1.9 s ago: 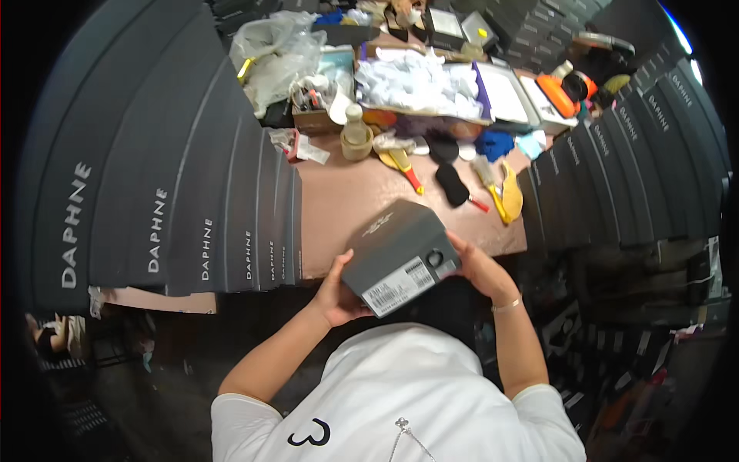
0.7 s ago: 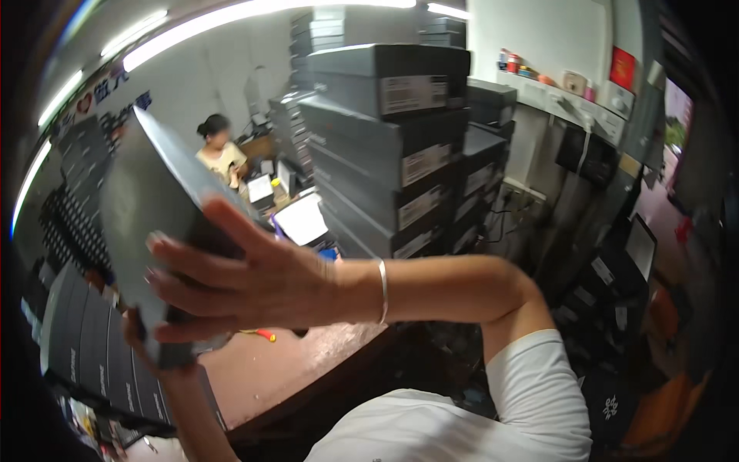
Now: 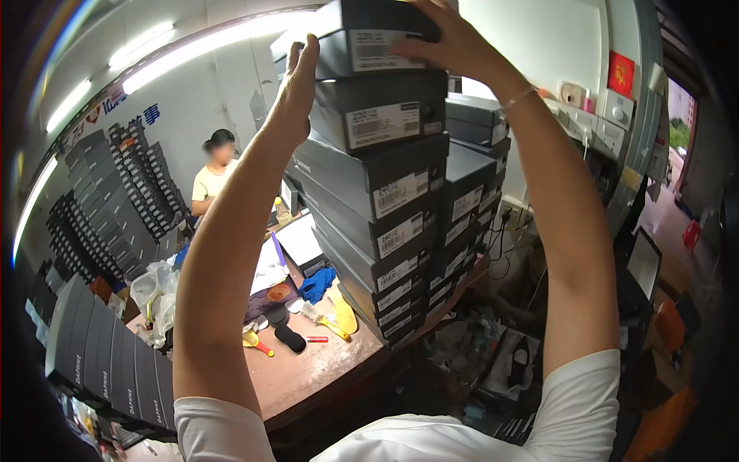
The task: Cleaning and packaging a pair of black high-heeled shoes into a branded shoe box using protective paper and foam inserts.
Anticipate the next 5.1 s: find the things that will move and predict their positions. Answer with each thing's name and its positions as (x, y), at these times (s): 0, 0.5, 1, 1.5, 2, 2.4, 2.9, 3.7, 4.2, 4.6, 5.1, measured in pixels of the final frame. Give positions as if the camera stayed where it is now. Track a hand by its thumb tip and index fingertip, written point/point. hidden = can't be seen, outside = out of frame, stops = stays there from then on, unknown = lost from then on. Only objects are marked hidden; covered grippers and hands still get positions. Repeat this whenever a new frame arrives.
grey shoe box base with white interior: hidden hidden hidden (71, 387) (234, 399) (265, 384) (253, 371) stops
grey DAPHNE shoe box lid: hidden hidden hidden (53, 358) (223, 391) (257, 377) (205, 394) (195, 380) stops
black high-heeled shoe: hidden hidden hidden hidden hidden hidden (242, 359) (243, 346) (217, 359) (228, 378) (211, 376)
white paper stuffing wad: hidden hidden hidden hidden hidden hidden hidden (253, 348) (227, 353) (235, 362) (253, 357)
white foam toe insert: hidden hidden hidden hidden hidden hidden hidden (268, 353) (229, 373) (247, 394) (224, 381)
left hand: (318, 60)/(297, 45) (318, 362)/(337, 327) outside (180, 443)/(167, 419) (219, 423)/(232, 407) (245, 388)/(254, 392) (205, 397)/(202, 394) (198, 337)/(210, 337) (214, 355)/(236, 355) (226, 378)/(242, 377) (214, 387)/(228, 385)
right hand: (394, 48)/outside (383, 195)/(390, 187) (139, 386)/(106, 378) (86, 372)/(62, 373) (291, 409)/(268, 401) (281, 371)/(294, 357) (246, 418)/(241, 397) (254, 341)/(252, 341) (237, 366)/(233, 357) (239, 368)/(237, 355) (231, 396)/(222, 377)

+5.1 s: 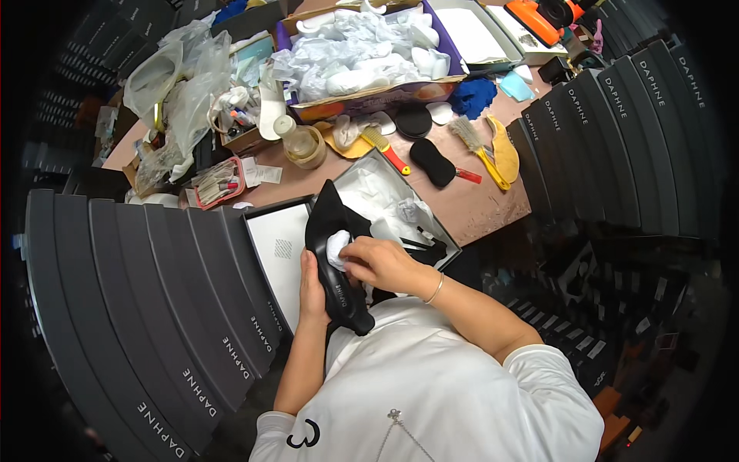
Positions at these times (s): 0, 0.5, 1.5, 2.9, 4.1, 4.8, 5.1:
black high-heeled shoe: (335, 256) (330, 247) (334, 237) (334, 237) (334, 237) (334, 237) (344, 244)
black high-heeled shoe: (425, 251) (425, 251) (425, 141) (461, 165) stops
ribbed white foam sheet: (372, 194) (372, 194) (377, 216) (260, 148) (283, 241) (289, 239) (309, 235)
white foam toe insert: (338, 247) (391, 193) hidden hidden (382, 195) stops
left hand: (309, 252)/(331, 243) (295, 244)/(330, 249) (392, 252)/(394, 237) (227, 193)/(223, 183) (302, 273)/(295, 252) (308, 242)/(299, 232) (298, 268)/(284, 244)
right hand: (350, 273)/(337, 240) (389, 231)/(393, 203) (445, 175)/(444, 162) (416, 202)/(407, 177) (346, 252)/(345, 249) (501, 230)/(504, 210) (342, 277)/(320, 247)

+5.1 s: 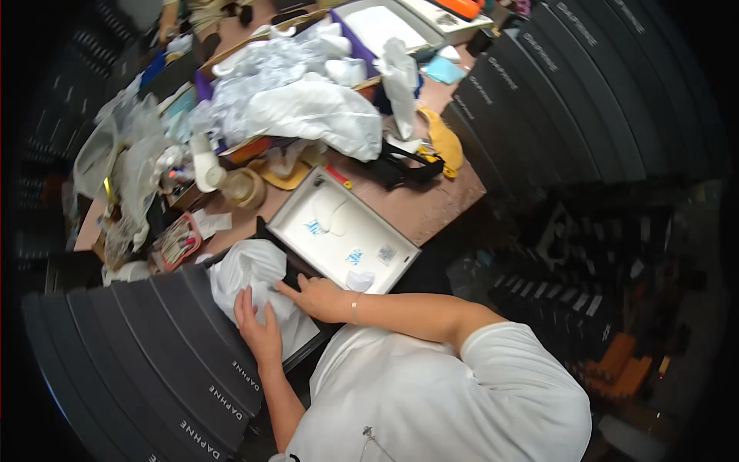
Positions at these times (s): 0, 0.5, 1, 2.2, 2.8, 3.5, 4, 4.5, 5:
black high-heeled shoe: (294, 277) (270, 276) (253, 293) (288, 310) (286, 308) (285, 295) (303, 295) (315, 307) (292, 289)
white paper stuffing wad: (360, 281) (360, 281) (360, 281) hidden hidden hidden hidden hidden (355, 246)
white foam toe insert: (329, 215) (329, 215) hidden (310, 299) (292, 291) (287, 269) (299, 258) hidden hidden
white foam toe insert: (343, 222) (343, 222) hidden hidden hidden hidden (310, 279) (305, 274) (288, 259)
left hand: (266, 306)/(247, 287) (243, 291)/(255, 268) (236, 282)/(276, 267) (257, 283)/(307, 268) (269, 293)/(303, 281) (270, 286)/(304, 288) (301, 277)/(308, 271) (305, 287)/(322, 281) (271, 282)/(306, 289)
right hand: (310, 304)/(281, 282) (318, 336)/(288, 318) (340, 225)/(330, 202) (334, 290)/(318, 290) (326, 301)/(310, 291) (337, 203)/(323, 189) (328, 283)/(306, 266) (304, 269)/(273, 233) (352, 258)/(354, 236)

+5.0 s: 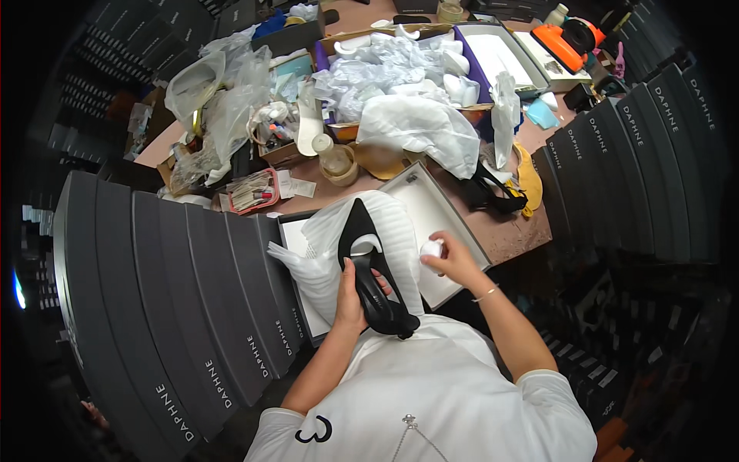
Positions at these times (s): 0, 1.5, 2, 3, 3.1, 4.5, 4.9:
black high-heeled shoe: (369, 269) (286, 247) (310, 231) (347, 215) stops
ribbed white foam sheet: (352, 252) (373, 250) (488, 212) (468, 286) (452, 284) (441, 266) (433, 250)
white paper stuffing wad: (431, 249) (270, 214) (302, 205) hidden hidden hidden hidden
white foam toe insert: (365, 243) (267, 204) hidden hidden hidden hidden hidden
left hand: (342, 258)/(372, 275) (253, 243)/(298, 242) (310, 221)/(280, 212) (443, 241)/(438, 223) (436, 244)/(431, 226) (321, 312)/(314, 308) (350, 302)/(347, 298)
right hand: (422, 261)/(429, 241) (423, 254)/(432, 219) (562, 207)/(553, 205) (457, 321)/(437, 295) (445, 328)/(425, 301) (509, 185)/(510, 162) (419, 236)/(412, 217)

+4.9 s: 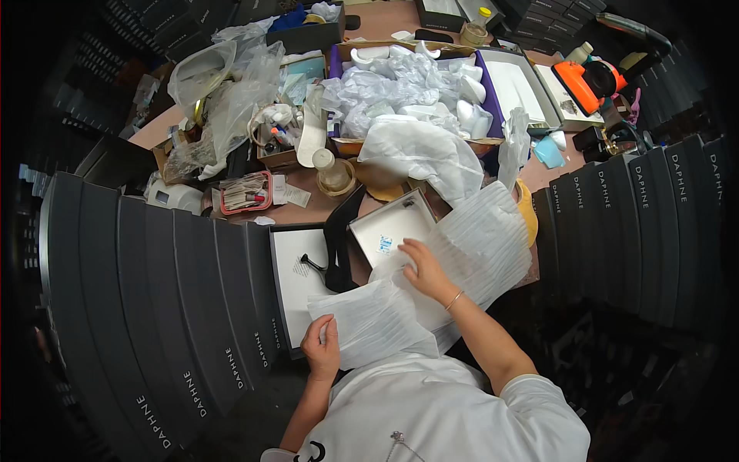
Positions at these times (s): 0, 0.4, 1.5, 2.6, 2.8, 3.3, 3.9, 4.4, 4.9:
black high-heeled shoe: (339, 240) (339, 240) (339, 240) (409, 244) (430, 256) (373, 288) (389, 294) stops
black high-heeled shoe: (490, 231) (490, 231) (490, 231) (490, 231) (490, 231) (490, 231) (490, 231) (478, 209) (450, 226)
ribbed white foam sheet: (421, 283) (416, 290) (426, 253) (396, 277) stops
white fabric shoe bag: (425, 154) (425, 154) (425, 154) (425, 154) (425, 154) (425, 154) (425, 154) (400, 176) (414, 171)
white paper stuffing wad: hidden hidden hidden (386, 203) (424, 239) (360, 265) hidden hidden hidden
white foam toe insert: hidden hidden hidden (391, 195) (426, 232) (365, 261) hidden hidden hidden
white foam toe insert: hidden hidden hidden hidden hidden hidden hidden (490, 210) (485, 234)
small packet of spare heel tips: (408, 203) (407, 215) (414, 258) hidden hidden hidden hidden hidden hidden
left hand: (331, 320)/(328, 316) (324, 310)/(321, 306) (351, 239)/(328, 218) (374, 237)/(396, 237) (412, 281)/(414, 269) (352, 330)/(361, 320) (421, 209)/(432, 177) (396, 209)/(389, 206) (426, 203)/(440, 201)
right hand: (408, 262)/(404, 243) (404, 219)/(405, 209) (368, 326)/(361, 294) (485, 322)/(456, 268) (427, 306)/(432, 278) (373, 343)/(370, 313) (489, 260)/(512, 241) (497, 254)/(507, 242) (461, 317)/(474, 305)

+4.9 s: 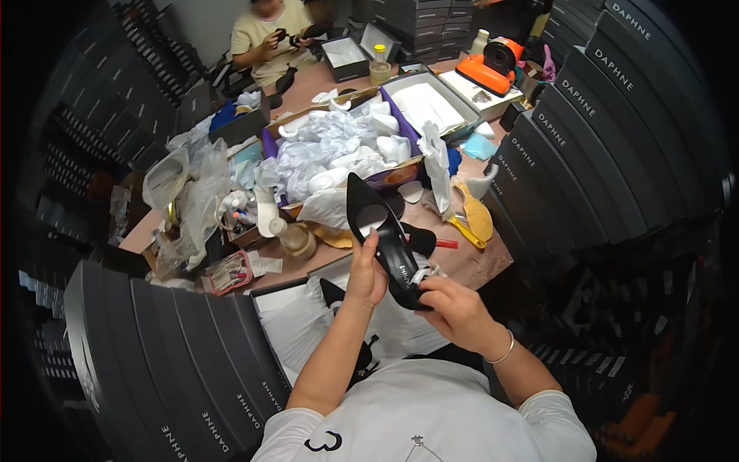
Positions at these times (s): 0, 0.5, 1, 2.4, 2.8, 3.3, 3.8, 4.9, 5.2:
black high-heeled shoe: (385, 243) (348, 319) (374, 313) (336, 354) (341, 347) (330, 361) (337, 365) (331, 359) (333, 351)
white foam toe insert: (443, 242) (448, 262) (435, 261) (349, 338) (341, 335) (329, 343) hidden (322, 333) (327, 322)
white foam toe insert: hidden hidden (428, 280) hidden (365, 312) (343, 318) (317, 324) (326, 338) (331, 327)
small packet of spare heel tips: hidden hidden hidden hidden hidden hidden hidden (374, 295) (338, 284)
left hand: (363, 233)/(380, 228) (345, 298)/(363, 302) (341, 304)/(384, 303) (310, 347)/(349, 333) (315, 348)/(347, 333) (326, 353)/(341, 342) (332, 341)/(352, 337) (308, 345)/(346, 341) (306, 336)/(350, 331)
right hand: (421, 313)/(424, 298) (456, 277)/(466, 253) (428, 271)/(431, 245) (365, 347)/(355, 336) (348, 358)/(342, 349) (375, 312)/(376, 307) (322, 329)/(318, 316) (376, 298)/(380, 293) (355, 334)/(348, 293)

